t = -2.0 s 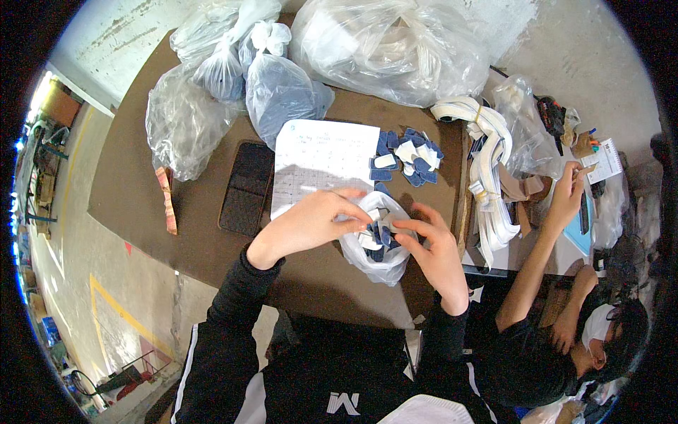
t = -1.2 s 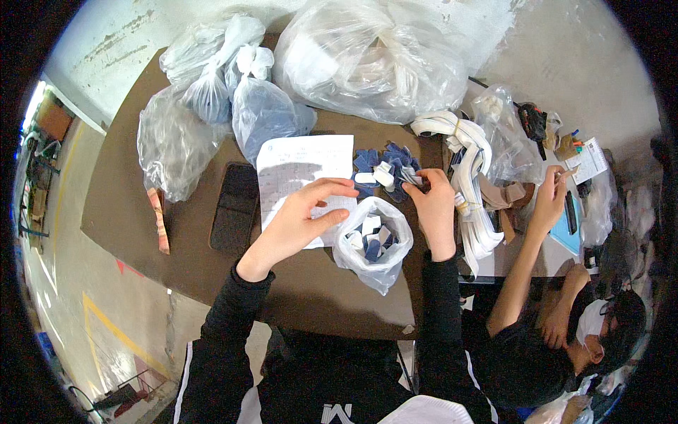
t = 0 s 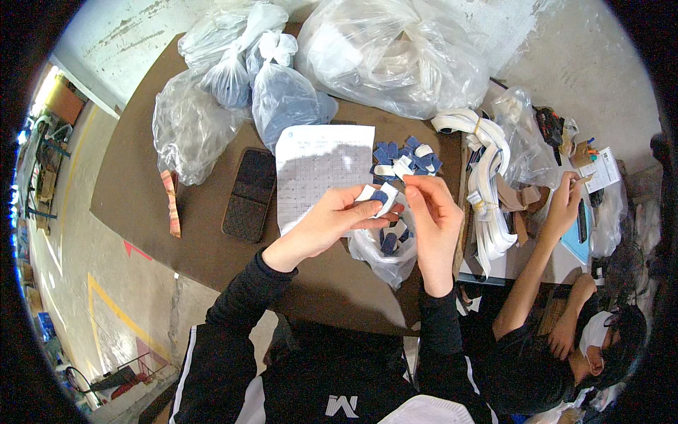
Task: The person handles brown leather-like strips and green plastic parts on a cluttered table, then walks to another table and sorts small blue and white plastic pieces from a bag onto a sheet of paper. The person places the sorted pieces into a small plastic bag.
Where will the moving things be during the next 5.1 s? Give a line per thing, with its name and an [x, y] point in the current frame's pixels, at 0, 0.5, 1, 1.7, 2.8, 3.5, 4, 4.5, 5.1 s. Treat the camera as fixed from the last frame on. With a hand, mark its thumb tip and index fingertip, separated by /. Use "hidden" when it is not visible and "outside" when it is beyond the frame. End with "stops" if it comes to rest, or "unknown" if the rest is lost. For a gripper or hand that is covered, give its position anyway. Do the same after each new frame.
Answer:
bunch of blue and white pieces: [378, 198] [375, 194] [379, 192] [374, 185] [372, 203] hidden hidden hidden hidden
left hand: [380, 208]/[393, 200] [376, 202]/[387, 191] [374, 200]/[384, 183] [368, 190]/[378, 177] [370, 210]/[380, 171] [344, 214]/[353, 204] [388, 223]/[402, 205] [372, 213]/[377, 200] [369, 224]/[379, 209]
right hand: [397, 195]/[404, 193] [395, 199]/[398, 189] [392, 200]/[395, 183] [405, 216]/[405, 210] [401, 215]/[404, 200] [425, 198]/[430, 179] [434, 186]/[433, 183] [430, 193]/[432, 190] [422, 192]/[428, 180]

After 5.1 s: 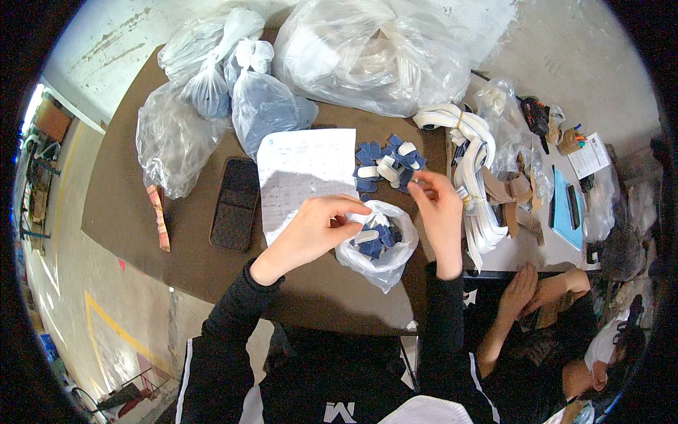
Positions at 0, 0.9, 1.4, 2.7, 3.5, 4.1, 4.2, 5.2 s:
bunch of blue and white pieces: [411, 177] [391, 178] [351, 190] [359, 197] [348, 220] hidden hidden hidden
bunch of blue and white pieces: hidden hidden hidden [383, 169] [383, 169] [410, 162] [412, 161] [344, 187]
left hand: [356, 227]/[365, 212] [350, 190]/[356, 162] [335, 174]/[352, 162] [353, 194]/[360, 188] [348, 228]/[358, 213] [352, 208]/[358, 194] [349, 200]/[355, 188] [348, 190]/[352, 174]
right hand: [408, 191]/[414, 179] [401, 180]/[398, 174] [370, 184]/[371, 178] [375, 212]/[374, 201] [409, 224]/[409, 202] [409, 169]/[414, 162] [413, 167]/[419, 162] [375, 182]/[374, 177]

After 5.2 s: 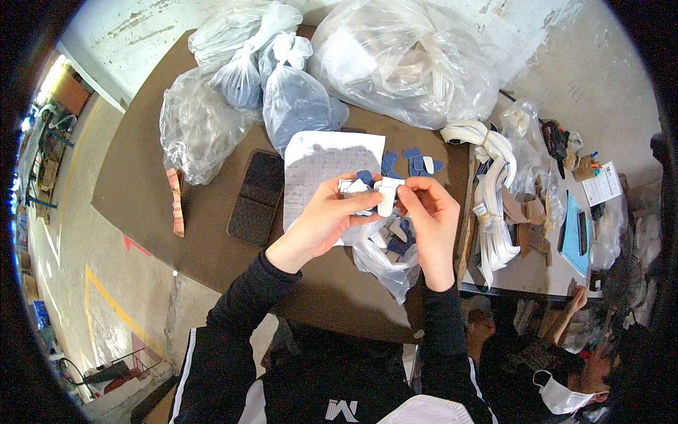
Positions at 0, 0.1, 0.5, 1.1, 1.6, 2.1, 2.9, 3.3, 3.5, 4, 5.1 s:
bunch of blue and white pieces: [372, 192] [374, 193] [367, 193] [359, 179] [377, 206] [375, 197] [379, 208] [376, 223] [378, 222] [380, 220] [379, 216]
left hand: [375, 195]/[379, 179] [377, 200]/[380, 185] [382, 204]/[380, 188] [360, 177]/[375, 162] [387, 222]/[394, 212] [382, 203]/[395, 197] [379, 197]/[388, 208] [385, 213]/[394, 226] [381, 206]/[397, 211] [385, 214]/[397, 196] [383, 228]/[391, 173]
right hand: [402, 190]/[401, 185] [408, 188]/[407, 183] [395, 195]/[396, 187] [417, 227]/[420, 218] [389, 214]/[394, 200] [406, 217]/[410, 207] [414, 212]/[410, 202] [390, 225]/[388, 209] [406, 222]/[403, 209] [389, 225]/[393, 207] [392, 226]/[390, 211]

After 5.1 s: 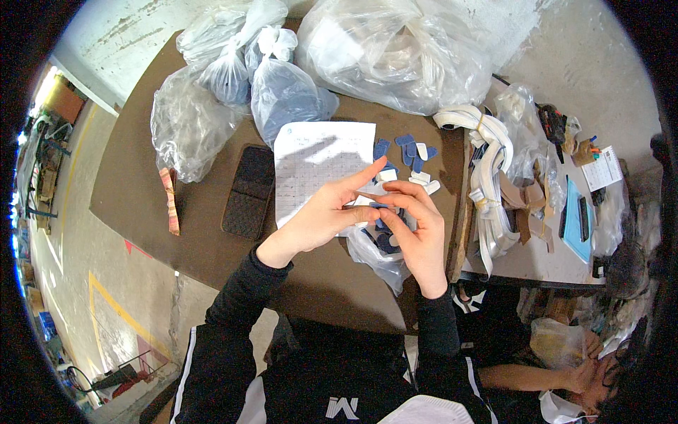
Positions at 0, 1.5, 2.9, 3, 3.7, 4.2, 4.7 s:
bunch of blue and white pieces: [424, 182] [417, 184] [392, 204] [394, 203] [400, 213] hidden hidden
bunch of blue and white pieces: [386, 174] [386, 174] [386, 174] [386, 174] [386, 174] [392, 180] [382, 192]
left hand: [376, 217]/[382, 160] [367, 240]/[390, 222] [379, 205]/[379, 200] [376, 202]/[376, 198] [373, 209]/[376, 199] [368, 220]/[376, 210] [376, 202]/[381, 178]
right hand: [385, 215]/[382, 199] [423, 192]/[428, 174] [405, 215]/[404, 203] [408, 215]/[407, 203] [408, 222]/[407, 212] [391, 181]/[396, 171] [390, 194]/[384, 194]

